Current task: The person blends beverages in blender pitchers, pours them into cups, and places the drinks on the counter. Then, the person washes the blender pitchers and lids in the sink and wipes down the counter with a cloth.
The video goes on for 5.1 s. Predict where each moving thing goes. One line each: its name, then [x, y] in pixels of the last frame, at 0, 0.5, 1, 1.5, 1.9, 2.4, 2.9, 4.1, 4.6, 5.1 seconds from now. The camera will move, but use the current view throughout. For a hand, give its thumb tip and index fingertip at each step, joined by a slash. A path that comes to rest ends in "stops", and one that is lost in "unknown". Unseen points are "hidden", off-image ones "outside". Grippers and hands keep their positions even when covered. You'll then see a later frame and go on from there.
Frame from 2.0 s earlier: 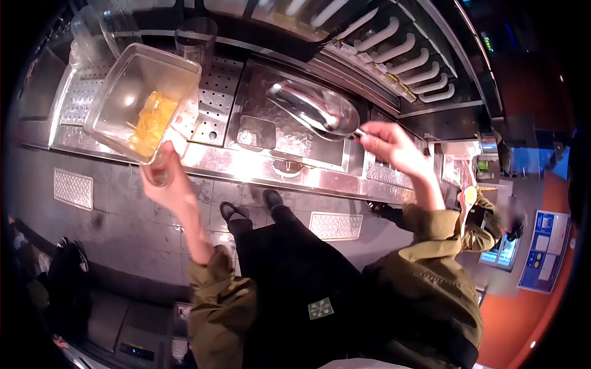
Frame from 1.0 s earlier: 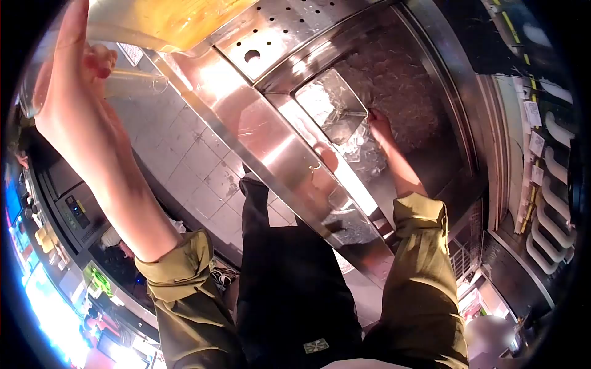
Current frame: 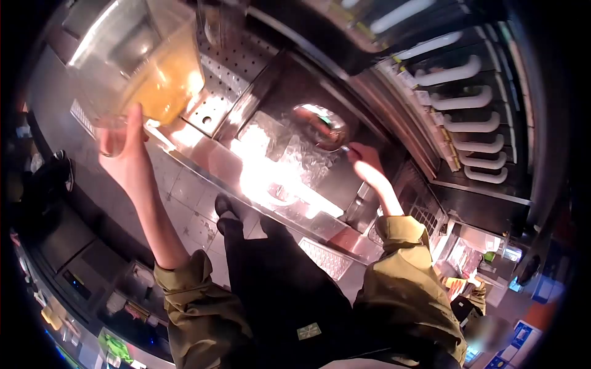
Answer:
clear blender pitcher with yellow fruit: [140, 66] [148, 64] [203, 215] [238, 367] [153, 366] [53, 264] hidden hidden hidden hidden
steel ice bin lid: hidden hidden [390, 128] [330, 138] [312, 156] [296, 160] [296, 160] hidden hidden hidden
left hand: [136, 106]/[133, 118] [138, 112]/[124, 100] [182, 173]/[174, 156] [189, 346]/[177, 339] outside [77, 331]/[72, 329] unknown
right hand: [349, 153]/[350, 154] [300, 146]/[299, 132] [391, 150]/[390, 151] [354, 177]/[354, 176] [346, 201]/[345, 202] [272, 134]/[274, 130] [148, 56]/[151, 63] unknown

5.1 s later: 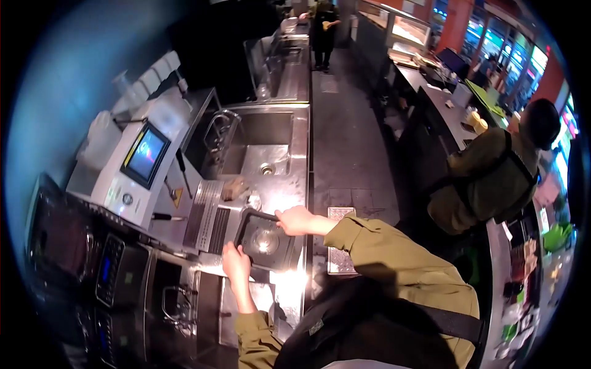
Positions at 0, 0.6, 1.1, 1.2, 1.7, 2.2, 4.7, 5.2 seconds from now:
clear blender pitcher with yellow fruit: [268, 254] [265, 254] [266, 252] [266, 252] [266, 256] [267, 260] [61, 328] [62, 323]
black square pitcher lid: [266, 241] [266, 243] [266, 244] [266, 244] [261, 247] [262, 252] hidden hidden
left hand: [239, 246]/[234, 247] [242, 254]/[237, 255] [242, 253]/[238, 257] [242, 254]/[238, 257] [249, 267]/[244, 276] [235, 231]/[232, 234] unknown
right hand: [280, 226]/[283, 217] [280, 227]/[279, 216] [281, 228]/[276, 213] [280, 227]/[276, 215] [263, 225]/[261, 213] [261, 241]/[251, 217] [55, 311]/[48, 297] [227, 294]/[219, 291]

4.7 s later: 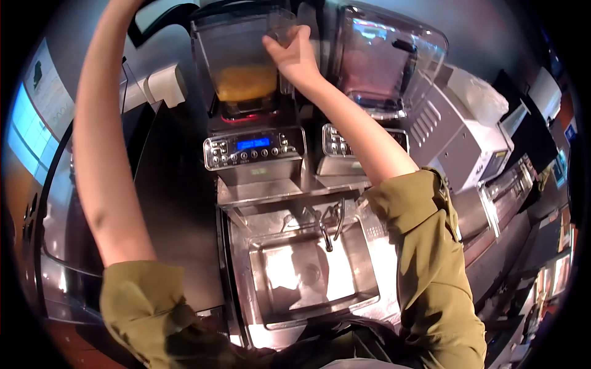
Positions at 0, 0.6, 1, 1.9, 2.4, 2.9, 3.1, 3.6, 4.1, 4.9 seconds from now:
clear blender pitcher with yellow fruit: [242, 66] [262, 69] [262, 69] [262, 69] [262, 69] [262, 69] [262, 69] [262, 69] hidden hidden
clear blender pitcher with pink smoothie: [374, 66] [374, 66] [374, 66] [383, 72] [395, 276] [400, 299] [390, 304] [379, 313] [433, 321] [470, 281]
black square pitcher lid with pink residue: [383, 33] [383, 33] [383, 33] [387, 30] [386, 255] [393, 281] [383, 294] [303, 294] [288, 284] [288, 284]
clear blender sound cover: [185, 11] [244, 58] [244, 58] [244, 58] [244, 58] [244, 58] [244, 58] [244, 58] hidden hidden
clear blender sound cover: [386, 63] [386, 63] [386, 63] outside [386, 84] [386, 84] [386, 84] hidden hidden hidden
left hand: outside [211, 158]/[205, 148] [253, 138]/[231, 123] outside [416, 178]/[425, 162] [429, 308]/[426, 303] [418, 304]/[407, 307] [263, 308]/[278, 297] [269, 286]/[270, 288] [440, 250]/[433, 228]
right hand: [271, 54]/[291, 39] [395, 278]/[395, 270] [397, 268]/[395, 264] [424, 93]/[427, 96] [422, 281]/[423, 279] [424, 308]/[420, 314] [408, 320]/[411, 325] [392, 332]/[405, 333] [432, 343]/[441, 343] [470, 311]/[474, 314]

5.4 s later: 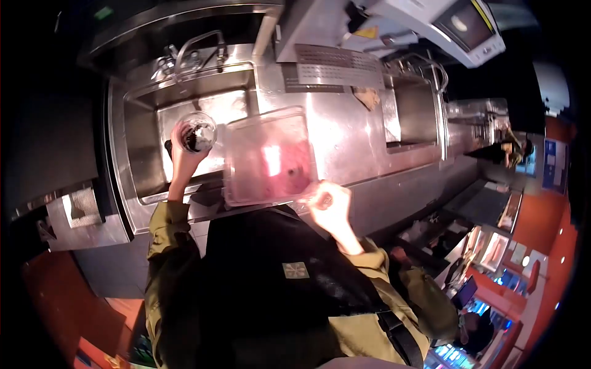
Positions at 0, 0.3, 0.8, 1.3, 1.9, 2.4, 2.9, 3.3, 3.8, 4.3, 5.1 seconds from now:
clear blender pitcher with pink smoothie: [271, 158] [223, 154] [229, 151] [235, 126] [236, 125] [233, 130] [232, 133] [228, 132] [228, 133] [233, 131] [232, 135]
clear plastic cup: [197, 133] [182, 137] [210, 134] [226, 141] [229, 146] stops
left hand: [210, 147]/[186, 121] [183, 150]/[163, 125] [201, 147]/[195, 119] [221, 148]/[217, 122] [223, 152]/[219, 126] stops
right hand: [316, 199]/[326, 200] [265, 188]/[276, 184] [259, 171]/[265, 167] [232, 148]/[230, 144] [232, 151]/[229, 145] [229, 153]/[227, 149] [230, 154]/[228, 150] [229, 152]/[226, 149] [231, 151]/[229, 146] [241, 149]/[237, 145] [237, 155]/[233, 149]

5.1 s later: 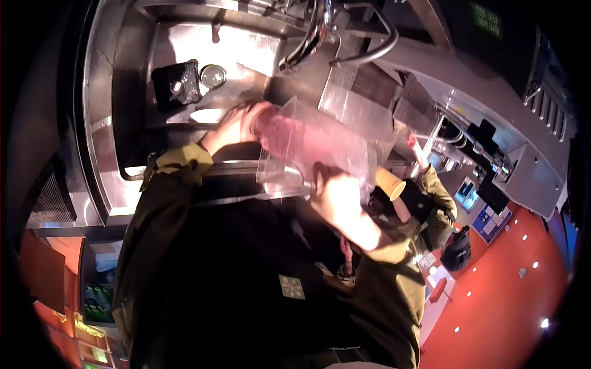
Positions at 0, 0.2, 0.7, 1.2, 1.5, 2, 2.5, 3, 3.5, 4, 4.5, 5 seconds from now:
clear blender pitcher with pink smoothie: [316, 150] [315, 149] [322, 155] [320, 151] [320, 151] [318, 152] [314, 150] [314, 142] [320, 139] [310, 163] [318, 148] [311, 130]
clear plastic cup: [260, 122] [261, 123] [267, 126] [268, 125] [268, 124] [270, 124] [270, 122] [264, 115] [261, 112] [220, 98] [249, 111] [252, 109]
left hand: [262, 139]/[270, 104] [263, 140]/[269, 106] [263, 140]/[269, 105] [267, 143]/[274, 107] [268, 142]/[273, 106] [270, 141]/[276, 106] [269, 137]/[271, 104] [268, 133]/[271, 101] [262, 125]/[262, 92] [226, 115]/[207, 74] [250, 126]/[254, 92] [256, 122]/[261, 94]
right hand: [317, 180]/[318, 173] [319, 184]/[321, 178] [327, 184]/[330, 174] [325, 183]/[329, 173] [328, 177]/[335, 172] [326, 179]/[332, 174] [321, 176]/[323, 170] [307, 165]/[309, 163] [332, 176]/[333, 165] [343, 202]/[354, 198] [322, 174]/[329, 163] [288, 158]/[286, 154]

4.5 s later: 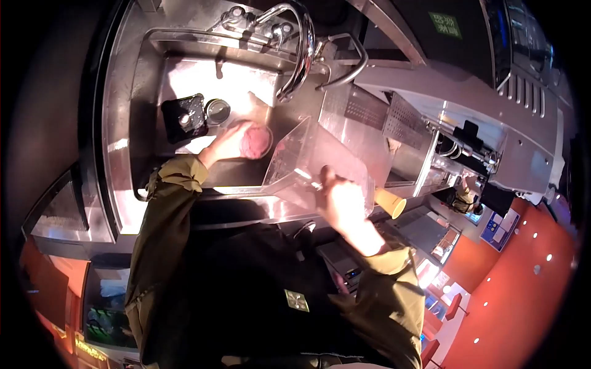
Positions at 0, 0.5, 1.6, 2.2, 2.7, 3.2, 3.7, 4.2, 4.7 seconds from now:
clear blender pitcher with pink smoothie: [316, 168] [307, 148] [267, 137] [245, 126] stops
clear plastic cup: [253, 140] [255, 138] [163, 129] [152, 188] [157, 191] [190, 227] [329, 319] [274, 362] [262, 363]
left hand: [255, 154]/[257, 122] [260, 150]/[263, 124] [186, 136]/[148, 112] [175, 196]/[125, 170] [180, 203]/[133, 175] [211, 224]/[195, 202] [312, 319]/[340, 306] [267, 359]/[280, 359] [251, 359]/[266, 356]
right hand: [321, 190]/[326, 179] [289, 176]/[287, 173] [301, 156]/[305, 161] [244, 156]/[236, 149] [286, 82]/[296, 72] [301, 71]/[298, 61] [282, 291]/[284, 289] [199, 327]/[198, 325] [201, 325]/[199, 323]

